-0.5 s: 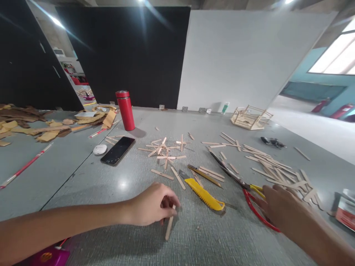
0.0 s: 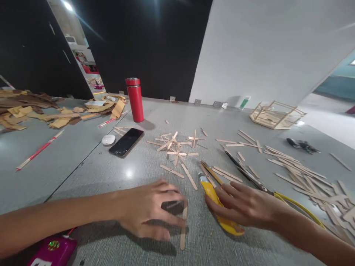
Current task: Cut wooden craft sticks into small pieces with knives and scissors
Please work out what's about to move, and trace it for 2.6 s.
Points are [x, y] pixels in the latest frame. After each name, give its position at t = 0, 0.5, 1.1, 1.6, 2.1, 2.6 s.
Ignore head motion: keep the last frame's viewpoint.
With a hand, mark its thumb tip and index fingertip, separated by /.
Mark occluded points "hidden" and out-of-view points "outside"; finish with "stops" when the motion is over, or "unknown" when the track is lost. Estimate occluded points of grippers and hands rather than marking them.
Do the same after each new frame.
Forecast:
notched wooden craft stick: [184, 225] [184, 203] stops
large yellow utility knife: [219, 205] [234, 185] [210, 193] [196, 202] [199, 203] [203, 195]
left hand: [171, 246]/[186, 229] [176, 246]/[193, 208] [175, 245]/[194, 209] [174, 240]/[195, 207] [173, 235]/[195, 215] [173, 236]/[193, 212]
right hand: [222, 196]/[206, 197] [223, 178]/[219, 173] [189, 187]/[191, 196] [186, 190]/[191, 203] [187, 191]/[192, 203] [186, 188]/[192, 200]

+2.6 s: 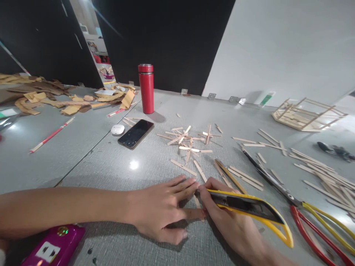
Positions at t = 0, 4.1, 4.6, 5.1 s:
large yellow utility knife: [247, 205] hidden [244, 216] [250, 217]
left hand: [186, 238]/[208, 214] [181, 233]/[209, 213] stops

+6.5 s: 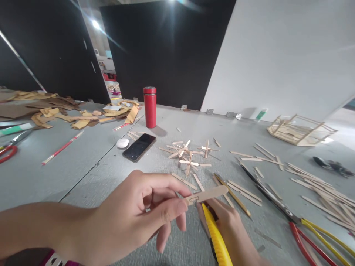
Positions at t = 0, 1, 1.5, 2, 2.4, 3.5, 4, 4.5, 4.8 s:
notched wooden craft stick: [204, 196] [206, 202] [206, 204] [184, 235] [186, 220] [197, 217] stops
large yellow utility knife: [216, 236] [217, 237] [218, 238] [236, 229] [251, 222] [227, 209] [230, 212] [253, 201] [261, 198]
left hand: [190, 200]/[191, 206] [192, 209]/[195, 214] [191, 213]/[195, 219] [180, 219]/[180, 223] outside/[198, 238] [185, 249]/[206, 232] [182, 246]/[206, 233] [178, 244]/[206, 234] [177, 246]/[205, 235]
right hand: [203, 210]/[192, 198] [199, 210]/[190, 209] [198, 214]/[187, 203] unknown

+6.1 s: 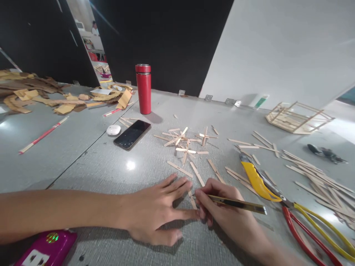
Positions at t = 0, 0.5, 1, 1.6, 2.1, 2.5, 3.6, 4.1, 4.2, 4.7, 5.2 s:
slim gold craft knife: [234, 203] [233, 204] [230, 207] [230, 217] [231, 212] [229, 201] [207, 200] [204, 201] [203, 202] stops
right hand: [195, 189]/[202, 204] [193, 185]/[202, 203] [193, 186]/[203, 206] [194, 186]/[205, 206] [193, 187]/[204, 206] [192, 191]/[201, 205] [209, 204]/[210, 219] unknown

